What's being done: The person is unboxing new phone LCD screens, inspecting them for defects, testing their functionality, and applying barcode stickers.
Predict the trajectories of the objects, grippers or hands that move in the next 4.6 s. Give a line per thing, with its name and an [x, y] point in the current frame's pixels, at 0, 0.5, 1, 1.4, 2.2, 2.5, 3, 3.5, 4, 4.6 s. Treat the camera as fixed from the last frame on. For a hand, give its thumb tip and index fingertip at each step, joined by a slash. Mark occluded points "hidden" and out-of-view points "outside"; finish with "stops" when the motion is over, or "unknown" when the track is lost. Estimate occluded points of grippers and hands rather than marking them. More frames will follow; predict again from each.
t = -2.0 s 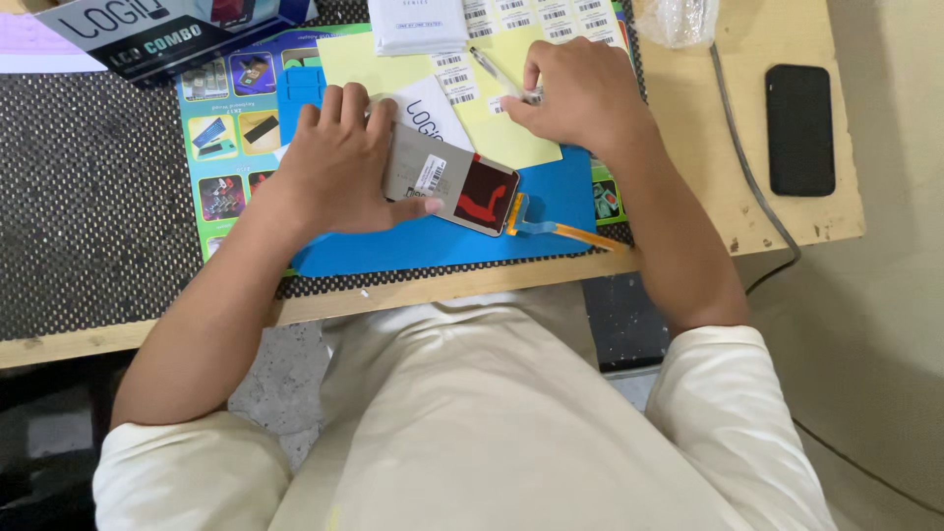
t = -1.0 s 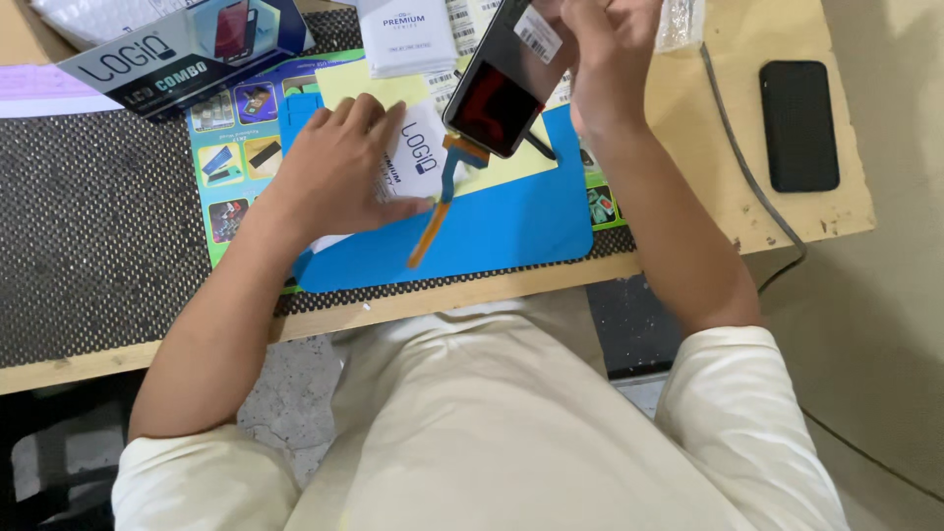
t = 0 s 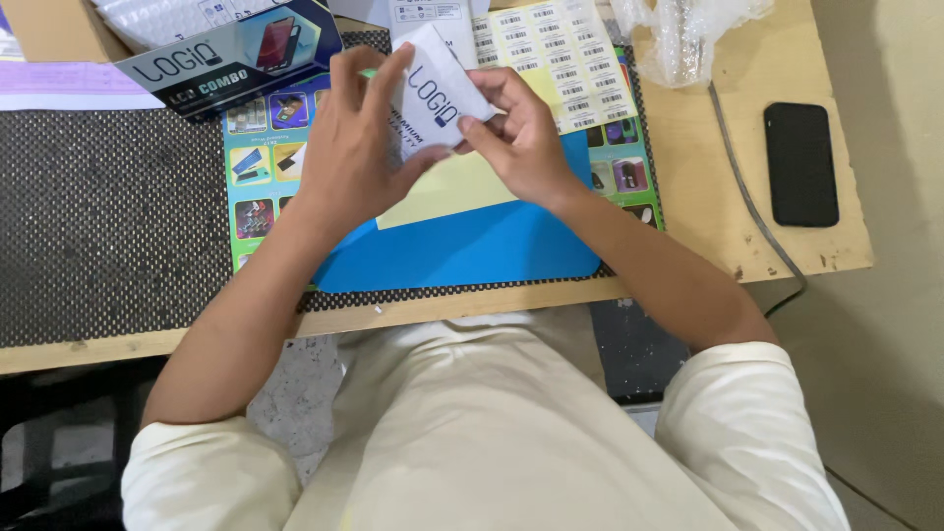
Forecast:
white LOGIQ sleeve: [422, 103] [238, 4] outside outside hidden hidden hidden hidden hidden hidden
white LOGIQ sleeve: [434, 15] [434, 15] [434, 15] [442, 21] [368, 77] [399, 92] [422, 125] [414, 134] [366, 131] [366, 131]
phone LCD screen with orange flex cable: hidden hidden hidden hidden hidden hidden hidden [543, 84] [444, 71] [485, 76]
left hand: [456, 148]/[405, 56] [186, 45]/[212, 5] [223, 1]/outside outside [453, 163]/[331, 22] [435, 124]/[379, 35] [429, 140]/[460, 85] [451, 155]/[448, 113] [416, 109]/[434, 91] [459, 157]/[472, 178]
right hand: [457, 123]/[462, 87] [495, 82]/[502, 42] [468, 87]/[458, 76] [497, 66]/[516, 17] [441, 160]/[450, 132] [465, 184]/[455, 94] [482, 135]/[461, 116] [599, 2]/[587, 47] [464, 152]/[452, 121] [505, 110]/[487, 91]

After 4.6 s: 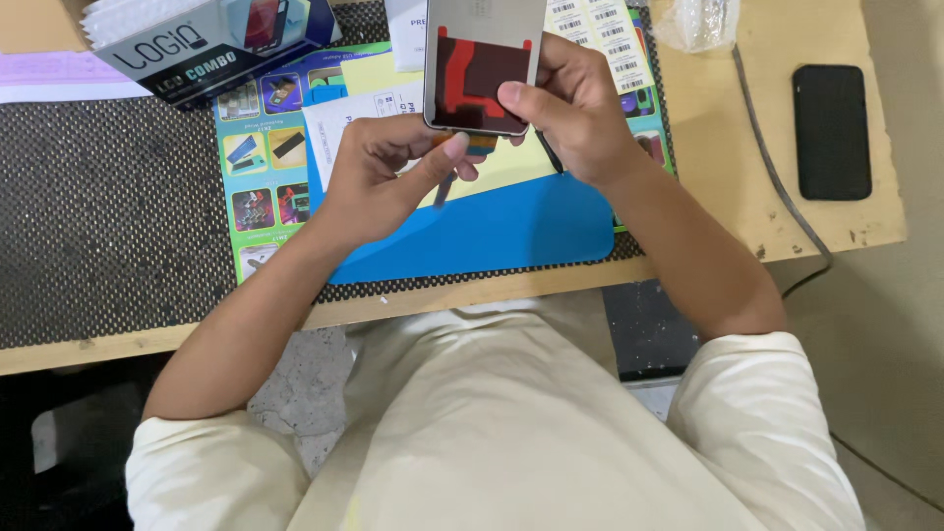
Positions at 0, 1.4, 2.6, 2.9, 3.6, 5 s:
phone LCD screen with orange flex cable: [484, 52] [470, 58] [497, 31] [486, 46] [467, 54] [405, 7]
left hand: [458, 144]/[474, 165] [465, 139]/[465, 108] [473, 194]/[464, 176] [473, 198]/[465, 171] [478, 181]/[467, 151] [340, 63]/[322, 90]
right hand: [507, 88]/[487, 68] [494, 91]/[469, 66] [521, 52]/[503, 50] [509, 68]/[490, 50] [486, 96]/[467, 93] [546, 17]/outside

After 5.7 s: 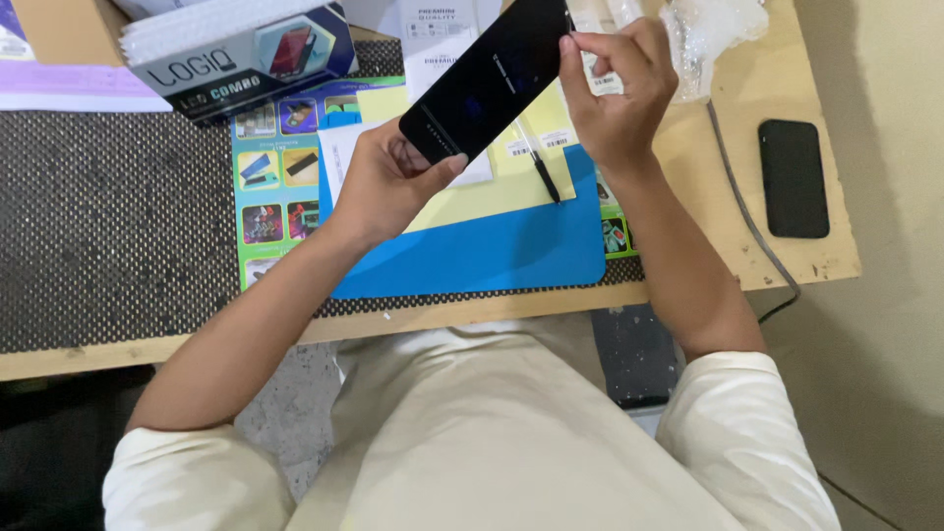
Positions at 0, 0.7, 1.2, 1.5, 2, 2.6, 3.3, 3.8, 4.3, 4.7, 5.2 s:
phone LCD screen with orange flex cable: [490, 80] [438, 34] [449, 62] [434, 55] [347, 18] [470, 137] [487, 102] [474, 68] [482, 63] [484, 70] [474, 73]
clear printed protective film: [490, 80] [505, 131] [464, 168] [449, 156] [412, 127] [488, 123] [491, 104] [483, 66] [482, 63] [484, 70] [474, 73]
left hand: [461, 160]/[426, 164] [416, 130]/[405, 66] [388, 152]/[385, 140] [367, 150]/[372, 67] [348, 99]/[326, 26] [417, 158]/[442, 104] [372, 81]/[419, 99] [370, 81]/[412, 89] [409, 109]/[436, 64] [419, 112]/[438, 73] [378, 89]/[417, 91]
right hand: [568, 36]/[571, 39] [625, 104]/[624, 105] [584, 157]/[581, 152] [567, 148]/[566, 150] [527, 139]/[528, 131] [582, 63]/[574, 66] [609, 79]/[600, 87] [607, 42]/[604, 47] [459, 185]/[440, 135] [507, 104]/[492, 55] [580, 64]/[588, 20]

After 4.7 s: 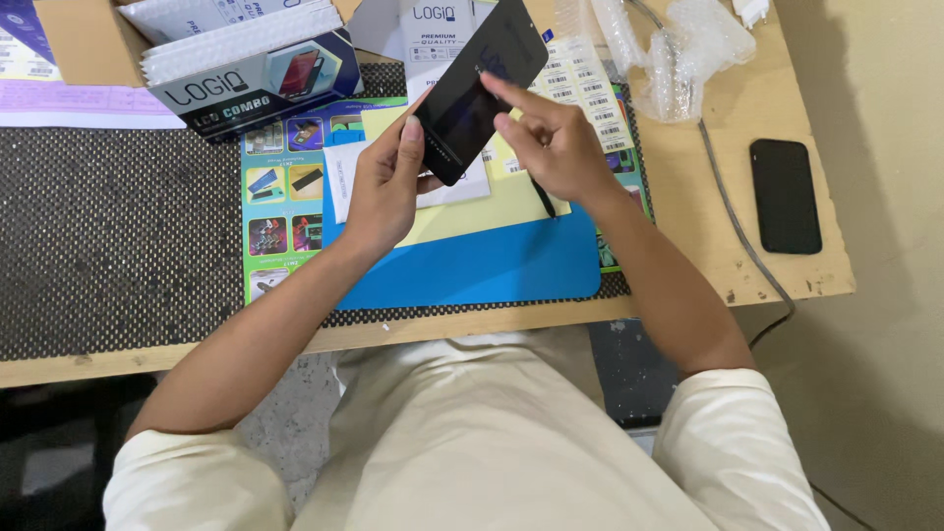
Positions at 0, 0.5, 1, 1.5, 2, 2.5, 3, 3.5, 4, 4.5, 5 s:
phone LCD screen with orange flex cable: [479, 89] [470, 91] [513, 136] [462, 126] [467, 128] [466, 123] [461, 122] [476, 122] [496, 136] [460, 157] [453, 188]
clear pen with black grip: [541, 195] [541, 195] [541, 195] [541, 195] [541, 195] [541, 195] [541, 195] [541, 195] [541, 195] [529, 179] [519, 167]
small white barcode sticker: hidden hidden hidden [551, 156] [551, 156] [551, 156] [544, 163] [503, 124] [483, 149] [461, 166] [456, 192]
left hand: [417, 128]/[435, 91] [378, 106]/[415, 108] [439, 141]/[475, 139] [439, 156]/[454, 120] [444, 158]/[455, 115] [443, 157]/[453, 118] [436, 152]/[449, 113] [455, 165]/[462, 141] [469, 184]/[466, 179] [467, 171]/[465, 177] [423, 137]/[394, 89]
right hand: [501, 121]/[488, 74] [571, 83]/[578, 42] [555, 111]/[566, 78] [554, 104]/[558, 107] [559, 156]/[570, 149] [559, 162]/[566, 150] [542, 167]/[561, 159] [500, 140]/[507, 139] [489, 147]/[506, 156] [480, 153]/[473, 147] [471, 168]/[464, 122]

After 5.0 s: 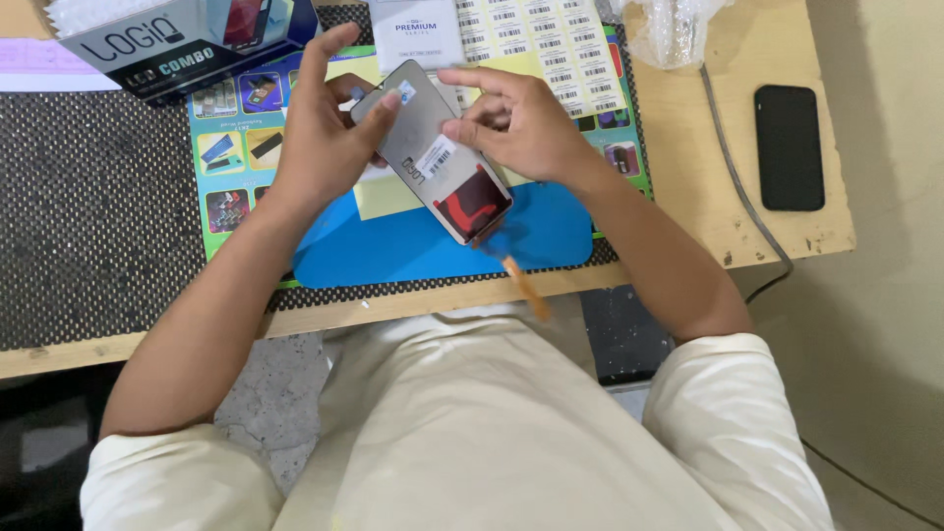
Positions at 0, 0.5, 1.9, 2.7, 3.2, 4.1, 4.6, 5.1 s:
white LOGIQ sleeve: [363, 148] [363, 148] [363, 148] [363, 148] [363, 148] [363, 148] [406, 136] [412, 97]
phone LCD screen with orange flex cable: [432, 152] [422, 161] [433, 172] [433, 170] [434, 170] [438, 152] [526, 69] [539, 9]
small white barcode sticker: [435, 156] [412, 158] [426, 165] [426, 163] [426, 163] [441, 156] [526, 69] outside
left hand: [395, 94]/[358, 36] [398, 129]/[370, 74] [423, 146]/[390, 108] [425, 146]/[394, 107] [423, 145]/[390, 108] [450, 150]/[414, 94] [445, 189]/[408, 94] [450, 141]/[387, 46]
right hand: [451, 128]/[441, 74] [504, 144]/[499, 124] [432, 129]/[453, 138] [433, 127]/[455, 138] [433, 123]/[457, 137] [465, 87]/[477, 59] [547, 30]/outside outside

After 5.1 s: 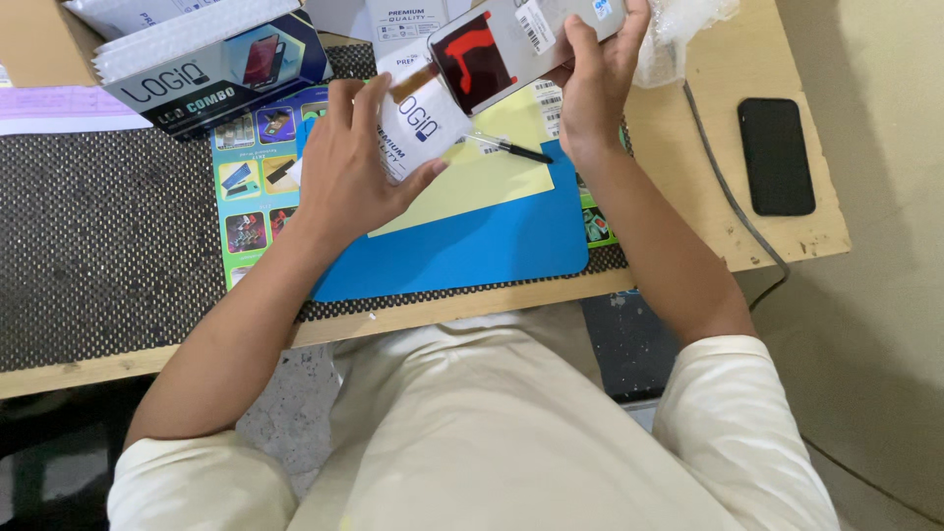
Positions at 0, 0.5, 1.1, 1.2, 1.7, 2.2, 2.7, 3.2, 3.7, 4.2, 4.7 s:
white LOGIQ sleeve: [404, 121] [406, 114] [205, 25] [214, 16] [243, 7] hidden hidden hidden hidden hidden hidden
white LOGIQ sleeve: [406, 24] [406, 24] [406, 24] [406, 24] [406, 24] [417, 49] [431, 48] [397, 107] [396, 124] [378, 146] [307, 166]
phone LCD screen with orange flex cable: hidden hidden hidden hidden hidden hidden hidden hidden hidden [534, 80] [432, 94]
left hand: [446, 161]/[386, 80] [446, 158]/[385, 72] [95, 8]/outside [121, 21]/[133, 14] [219, 23]/outside [270, 47]/outside [379, 119]/[335, 29] [410, 113]/[365, 55] [405, 114]/[400, 59] [436, 190]/[393, 86] [405, 115]/[410, 94]
right hand: [575, 25]/outside [437, 132]/[445, 97] [524, 38]/[512, 29] [521, 42]/[513, 30] [535, 53]/[534, 44] [445, 99]/[450, 86] [469, 96]/[477, 44] [492, 122]/[458, 124] [459, 143]/[435, 125] outside/[612, 37] [452, 151]/[440, 139]

